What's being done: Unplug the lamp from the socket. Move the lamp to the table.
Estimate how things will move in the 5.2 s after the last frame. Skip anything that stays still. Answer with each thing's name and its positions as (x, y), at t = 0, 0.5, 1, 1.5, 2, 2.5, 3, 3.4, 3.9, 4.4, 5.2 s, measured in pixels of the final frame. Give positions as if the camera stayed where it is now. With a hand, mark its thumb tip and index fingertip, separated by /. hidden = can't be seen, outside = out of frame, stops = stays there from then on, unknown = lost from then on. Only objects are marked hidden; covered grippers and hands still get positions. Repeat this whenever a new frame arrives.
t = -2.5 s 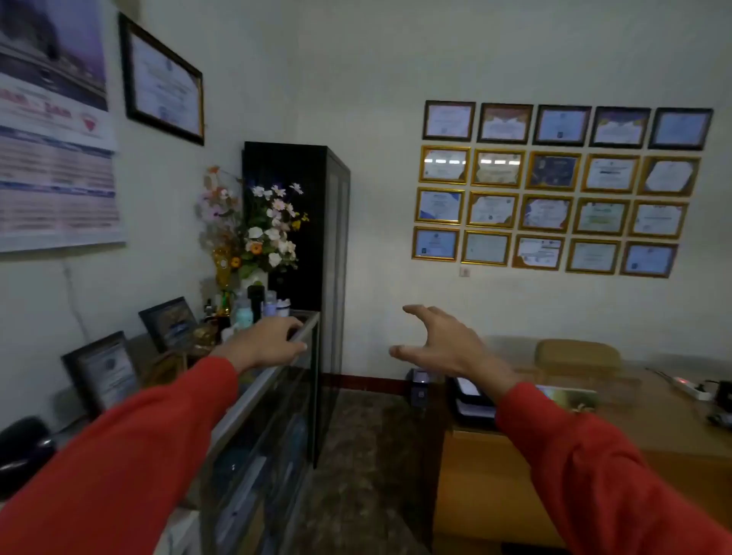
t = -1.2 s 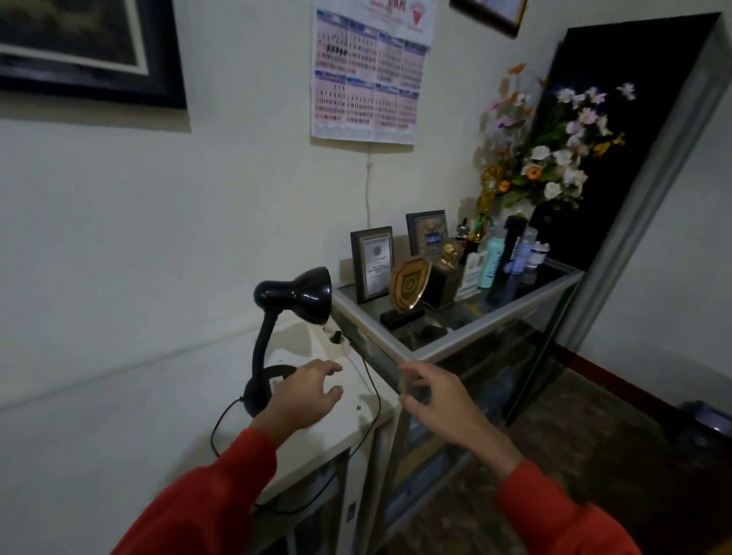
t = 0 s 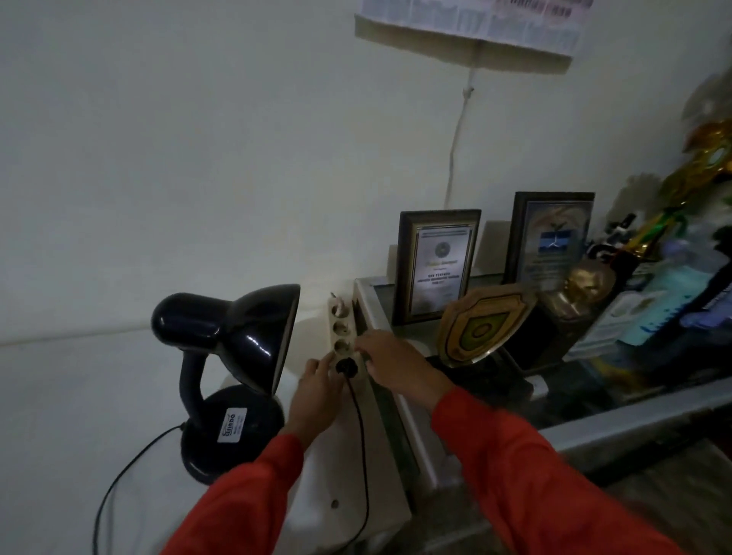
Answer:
black desk lamp: (223, 360) (223, 360) (223, 360) (223, 360) (223, 360) (223, 360) (223, 360) (204, 361) (199, 365) (210, 393) hidden
black lamp plug: (347, 367) (344, 367) (343, 368) (346, 360) (347, 380) (352, 396) (320, 403) (313, 423) (307, 431) (381, 496) hidden
left hand: (342, 374)/(334, 354) (344, 369)/(332, 354) (347, 372)/(336, 358) (346, 376)/(334, 359) (343, 367)/(358, 375) (337, 404)/(351, 397) (170, 412)/(172, 392) (194, 360)/(210, 327) (195, 346)/(228, 342) (217, 372)/(233, 349) unknown
right hand: (368, 355)/(354, 350) (346, 358)/(339, 358) (340, 360)/(337, 355) (355, 354)/(344, 349) (365, 396)/(346, 372) (347, 402)/(342, 387) (306, 412)/(313, 385) (297, 437)/(300, 413) (300, 443)/(298, 418) (351, 516)/(378, 495) unknown

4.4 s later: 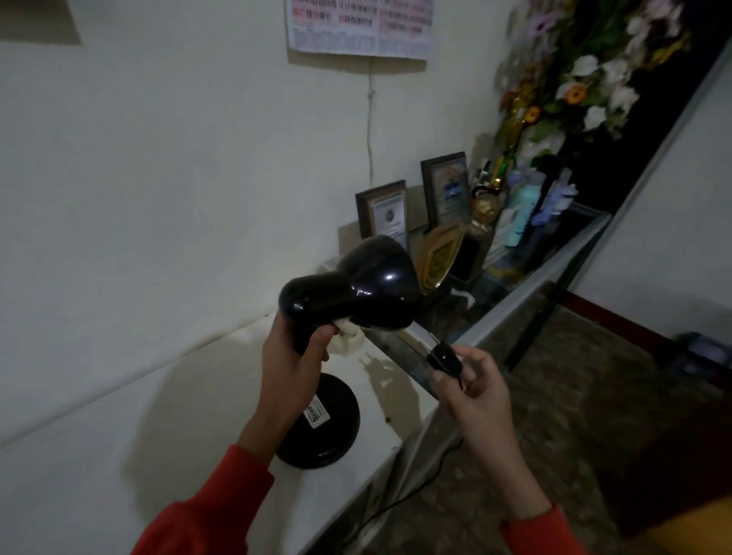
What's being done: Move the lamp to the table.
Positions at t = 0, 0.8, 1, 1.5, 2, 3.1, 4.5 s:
black desk lamp: (336, 332) outside outside outside hidden hidden outside
black lamp plug: (444, 359) outside outside hidden hidden hidden hidden
left hand: (325, 324)/(320, 311) outside outside outside unknown
right hand: (434, 376)/(445, 356) outside outside unknown

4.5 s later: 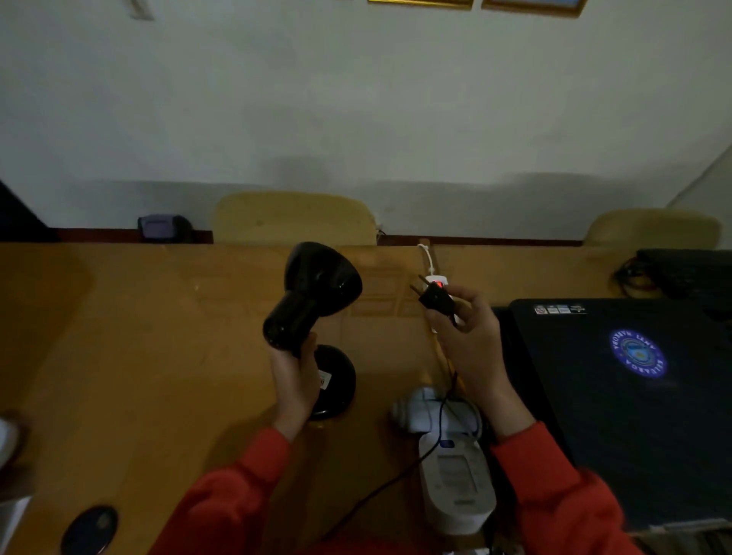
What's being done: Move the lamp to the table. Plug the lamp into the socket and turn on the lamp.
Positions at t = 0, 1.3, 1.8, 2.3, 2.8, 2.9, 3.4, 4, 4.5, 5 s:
black desk lamp: (311, 326) (310, 332) (310, 332) (310, 332) (310, 332) (310, 332) (310, 332) (310, 332) (318, 334) (332, 334)
black lamp plug: (437, 300) (459, 315) (464, 289) (451, 287) (443, 294) stops
left hand: (306, 335)/(294, 311) (376, 397)/(365, 378) (408, 339)/(408, 320) (408, 335)/(404, 311) (406, 346)/(405, 321) (407, 342)/(406, 318) (407, 339)/(405, 316) (403, 369)/(400, 368) (302, 414)/(314, 423) (299, 390)/(298, 364)
right hand: (430, 314)/(439, 293) (462, 324)/(466, 305) (471, 293)/(467, 282) (456, 288)/(457, 285) (448, 294)/(450, 293) (447, 293)/(448, 291) (439, 295)/(442, 292) (416, 325)/(414, 315) (326, 405)/(333, 384) (295, 407)/(329, 378)

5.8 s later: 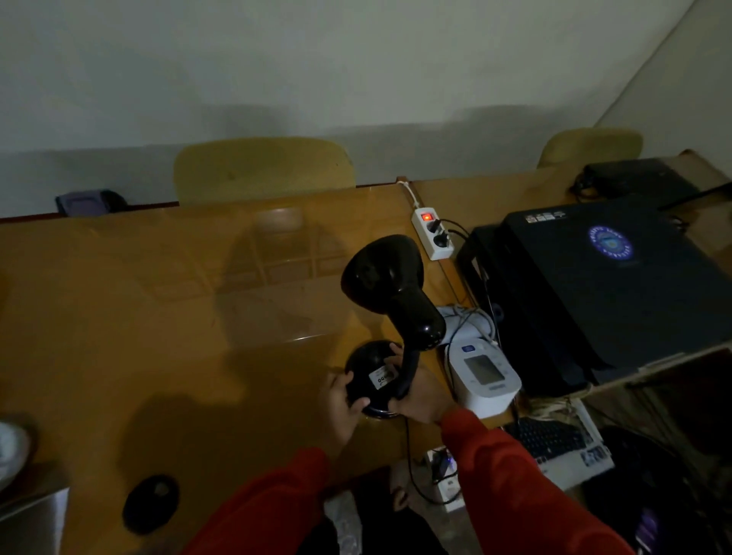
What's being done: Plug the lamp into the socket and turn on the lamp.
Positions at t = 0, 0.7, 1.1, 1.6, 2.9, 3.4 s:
black desk lamp: (395, 320) (408, 332) (409, 333) (413, 334) (398, 329) (398, 331)
left hand: (375, 386)/(355, 382) (383, 408)/(379, 360) (385, 406)/(379, 363) (386, 407)/(378, 361) (390, 409)/(380, 361) (380, 411)/(377, 361)
right hand: (389, 402)/(386, 361) (426, 383)/(442, 316) (433, 350)/(440, 307) (434, 360)/(447, 315) (463, 351)/(452, 324) (425, 414)/(414, 384)

